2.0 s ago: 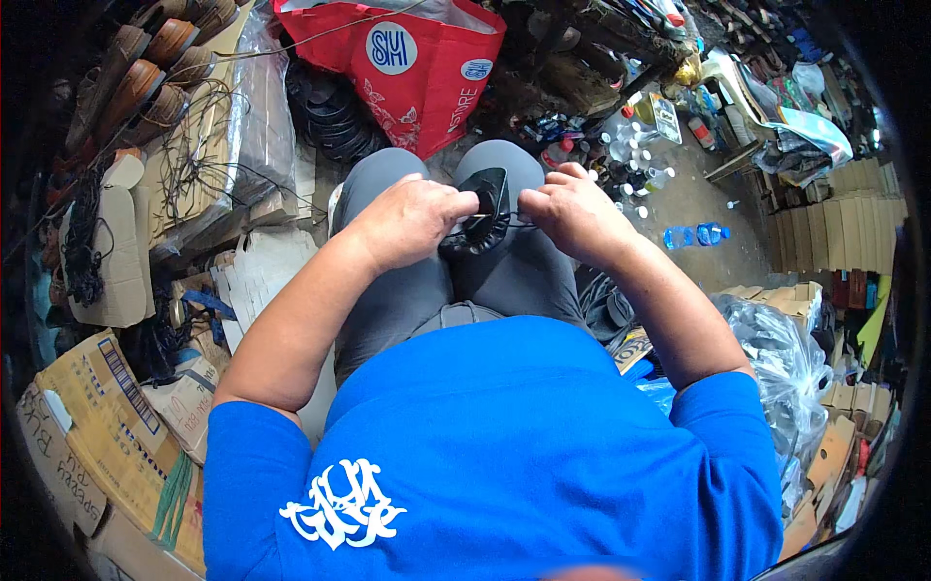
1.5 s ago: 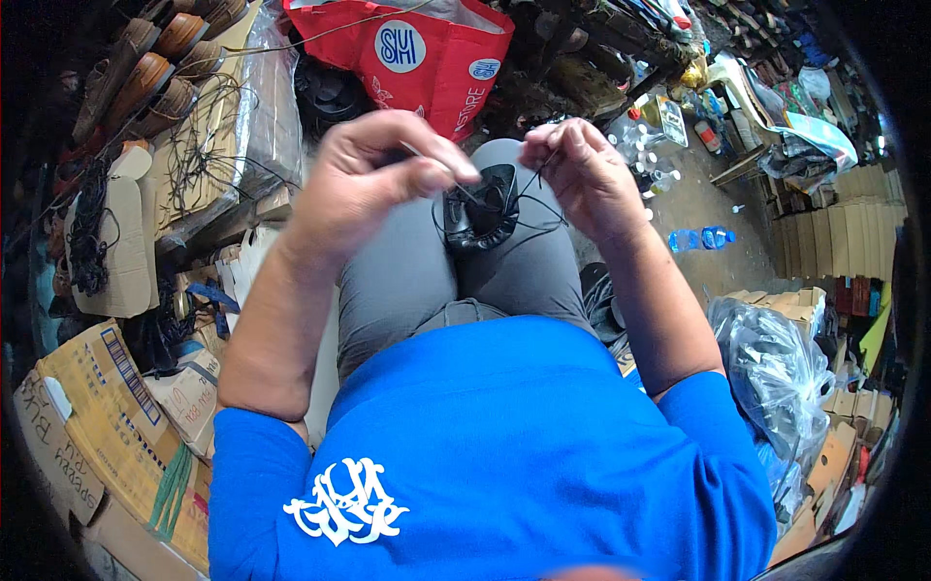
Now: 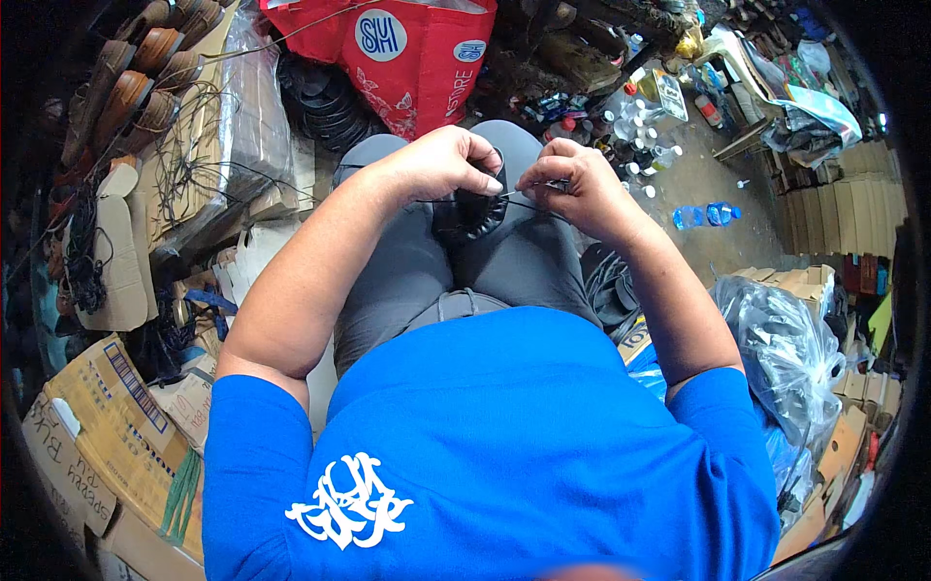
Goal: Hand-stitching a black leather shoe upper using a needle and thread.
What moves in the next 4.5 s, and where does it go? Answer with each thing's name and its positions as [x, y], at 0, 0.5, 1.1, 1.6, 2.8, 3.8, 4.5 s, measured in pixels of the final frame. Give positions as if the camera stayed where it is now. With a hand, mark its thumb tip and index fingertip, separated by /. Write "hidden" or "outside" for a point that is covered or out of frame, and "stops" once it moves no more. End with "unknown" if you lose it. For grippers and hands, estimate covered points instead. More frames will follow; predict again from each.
left hand: [496, 196]/[493, 183] [497, 194]/[502, 184] [493, 204]/[513, 192] [482, 201]/[507, 176] [416, 133]/[420, 180] [491, 250]/[476, 220] [465, 175]/[469, 153]
right hand: [536, 196]/[526, 188] [526, 212]/[518, 200] [540, 217]/[515, 208] [524, 208]/[519, 203] [601, 149]/[600, 185] [496, 196]/[503, 169] [522, 164]/[529, 161]

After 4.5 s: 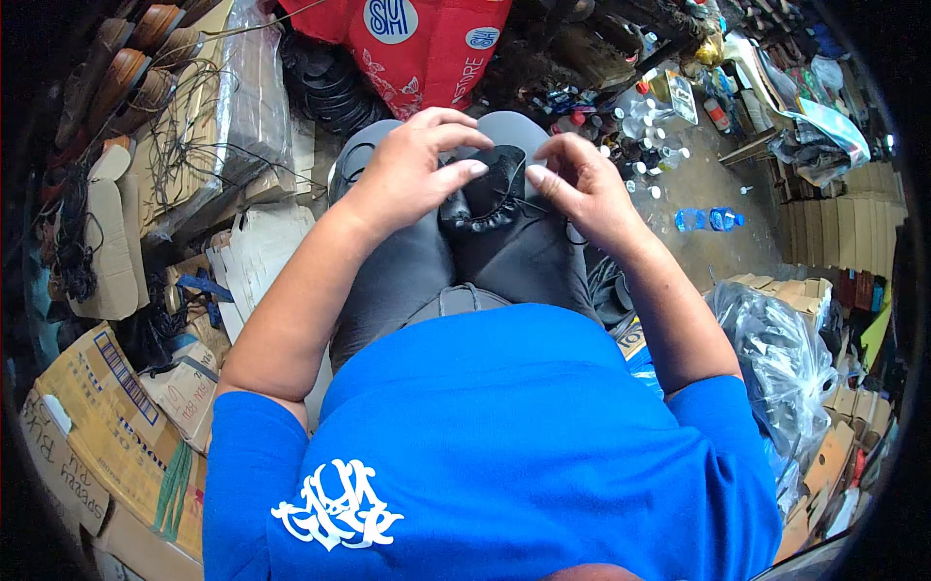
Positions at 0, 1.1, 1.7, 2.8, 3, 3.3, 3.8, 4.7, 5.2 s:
metal sewing needle: hidden [526, 204] [526, 191] [514, 196] [511, 199] [511, 198] [519, 195] [521, 194] [495, 194]
metal sewing needle: hidden hidden hidden hidden [482, 203] [485, 196] [503, 195] [512, 196] [530, 194]
black stitching thread: [535, 208] [533, 216] [535, 213] [478, 188] [364, 176] stops
left hand: [474, 168]/[479, 145] [500, 201]/[522, 186] [514, 184]/[523, 174] [455, 167]/[486, 150] [452, 205]/[472, 194] [458, 212]/[467, 199] [467, 202]/[484, 193] [479, 198]/[498, 191] [476, 202]/[494, 183]
right hand: [535, 161]/[541, 157] [556, 221]/[544, 207] [556, 204]/[539, 190] [549, 222]/[530, 201] [546, 232]/[521, 202] [546, 232]/[523, 202] [572, 207]/[532, 193] [556, 208]/[528, 193] [538, 208]/[522, 185]

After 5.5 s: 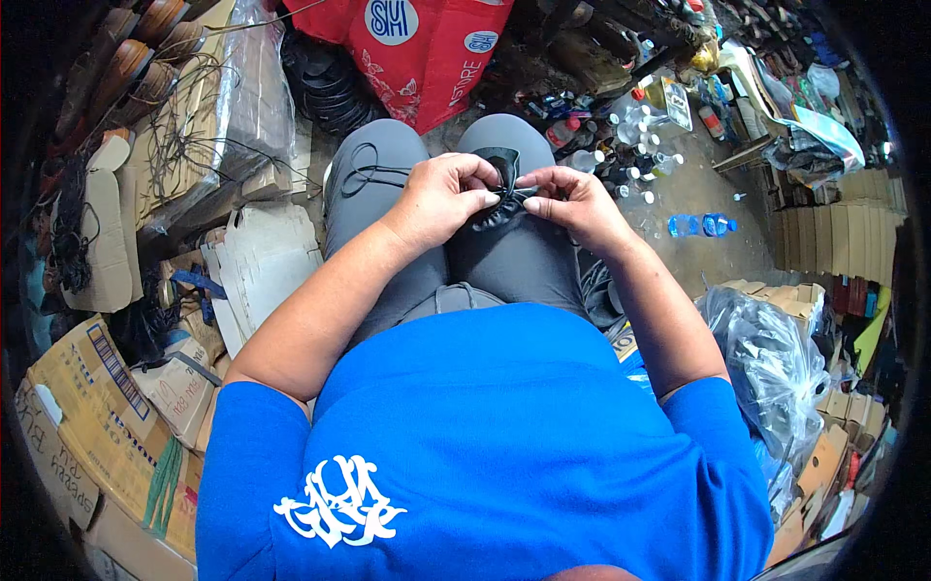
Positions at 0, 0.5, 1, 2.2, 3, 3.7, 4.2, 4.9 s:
black leather shoe upper: [496, 186] [488, 188] [492, 192] [480, 190] [480, 190] [480, 201] stops
metal sewing needle: [498, 192] [493, 190] hidden [320, 126] hidden hidden hidden hidden
metal sewing needle: [527, 190] [529, 189] [546, 189] [589, 129] [658, 227] [518, 185] [511, 198] hidden
black stitching thread: [365, 171] [366, 172] [541, 211] [538, 174] [544, 208] [537, 206] [527, 213] [533, 198]
left hand: [490, 200]/[495, 186] [478, 199]/[472, 191] [476, 192]/[481, 184] [357, 146]/[374, 151] [261, 174]/[257, 142] [506, 189]/[501, 179] [500, 198]/[514, 185] [497, 191]/[515, 178]
right hand: [526, 205]/[518, 187] [541, 194]/[546, 191] [576, 212]/[579, 209] [628, 103]/[598, 109] [672, 242]/[655, 225] [537, 192]/[527, 183] [539, 216]/[522, 200] [535, 199]/[529, 199]

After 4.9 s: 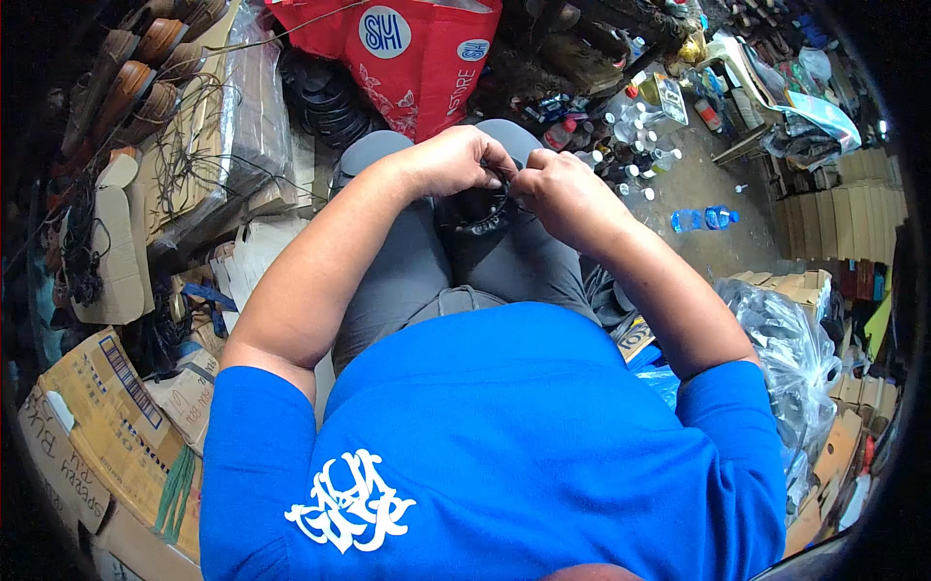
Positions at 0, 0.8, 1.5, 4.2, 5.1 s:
black stitching thread: [529, 198] [534, 178] [535, 184] [543, 190] [542, 213]
left hand: [494, 193]/[511, 180] [414, 113]/[459, 143] [167, 296]/[115, 215] unknown
right hand: [531, 199]/[525, 199] [584, 131]/[567, 143] [715, 205]/[707, 155] [869, 297]/[802, 256] [502, 182]/[509, 200]

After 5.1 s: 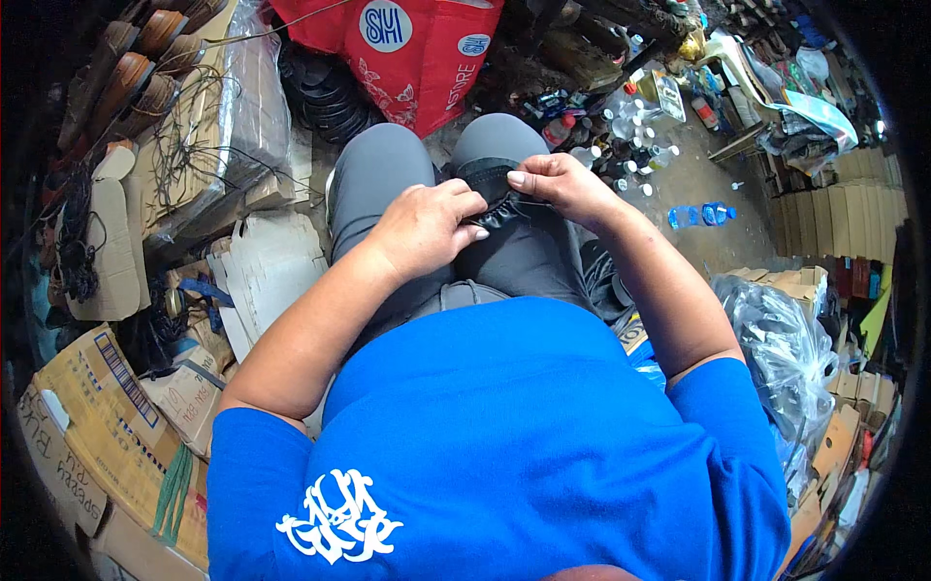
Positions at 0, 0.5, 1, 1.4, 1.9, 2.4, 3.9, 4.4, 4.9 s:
metal sewing needle: hidden hidden hidden hidden hidden hidden [492, 186] [500, 193] [509, 194]
metal sewing needle: hidden hidden [532, 191] [520, 194] [517, 190] [522, 184] [512, 193] [515, 191] [503, 191]
black stitching thread: [545, 208] [549, 218] [553, 229] [551, 231] [533, 222] [547, 225] [355, 210] [360, 205] [363, 201]
left hand: [480, 236]/[478, 214] [503, 182]/[505, 163] [509, 184]/[514, 179] [499, 187]/[515, 181] [508, 181]/[519, 179] [503, 188]/[518, 178] [460, 200]/[474, 190] [467, 200]/[487, 191] [488, 193]/[501, 186]
right hand: [507, 177]/[513, 195] [519, 190]/[536, 208] [555, 209]/[549, 202] [546, 205]/[535, 196] [540, 201]/[531, 193] [539, 195]/[530, 191] [541, 223]/[520, 199] [559, 200]/[524, 191] [539, 202]/[518, 191]

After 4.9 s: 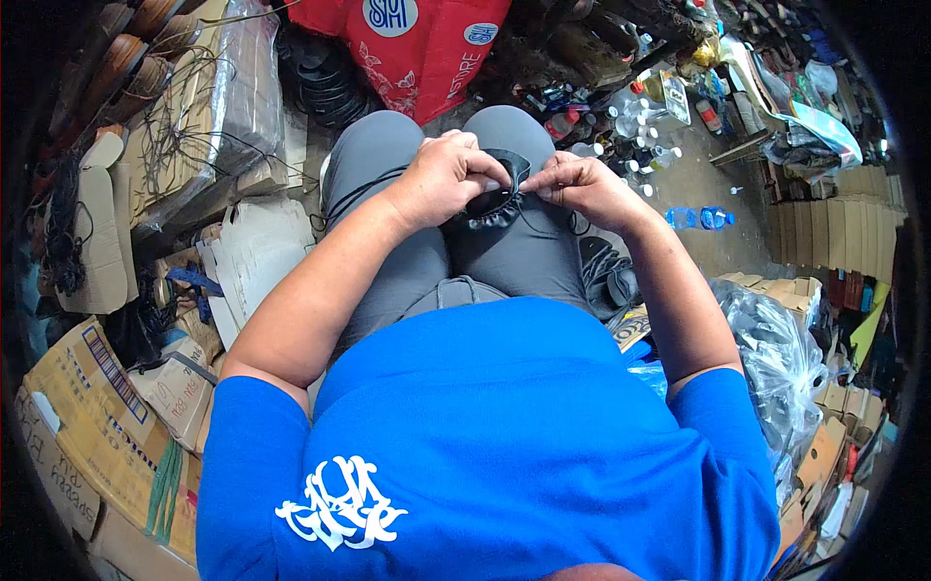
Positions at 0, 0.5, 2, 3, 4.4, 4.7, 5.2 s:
black leather shoe upper: [498, 190] [495, 183] [497, 185] [482, 178] [483, 197] stops
black stitching thread: [359, 190] [356, 191] [534, 185] [488, 188] [540, 199] [528, 205] hidden
left hand: [490, 188]/[504, 181] [473, 196]/[489, 174] [477, 184]/[479, 178] [464, 242]/[455, 244] [510, 184]/[507, 175] [504, 190]/[512, 177] [494, 194]/[511, 184]
right hand: [541, 200]/[521, 187] [535, 199]/[521, 177] [559, 178]/[560, 168] [519, 216]/[513, 201] [536, 186]/[529, 177] [540, 207]/[526, 191] [542, 193]/[536, 194]

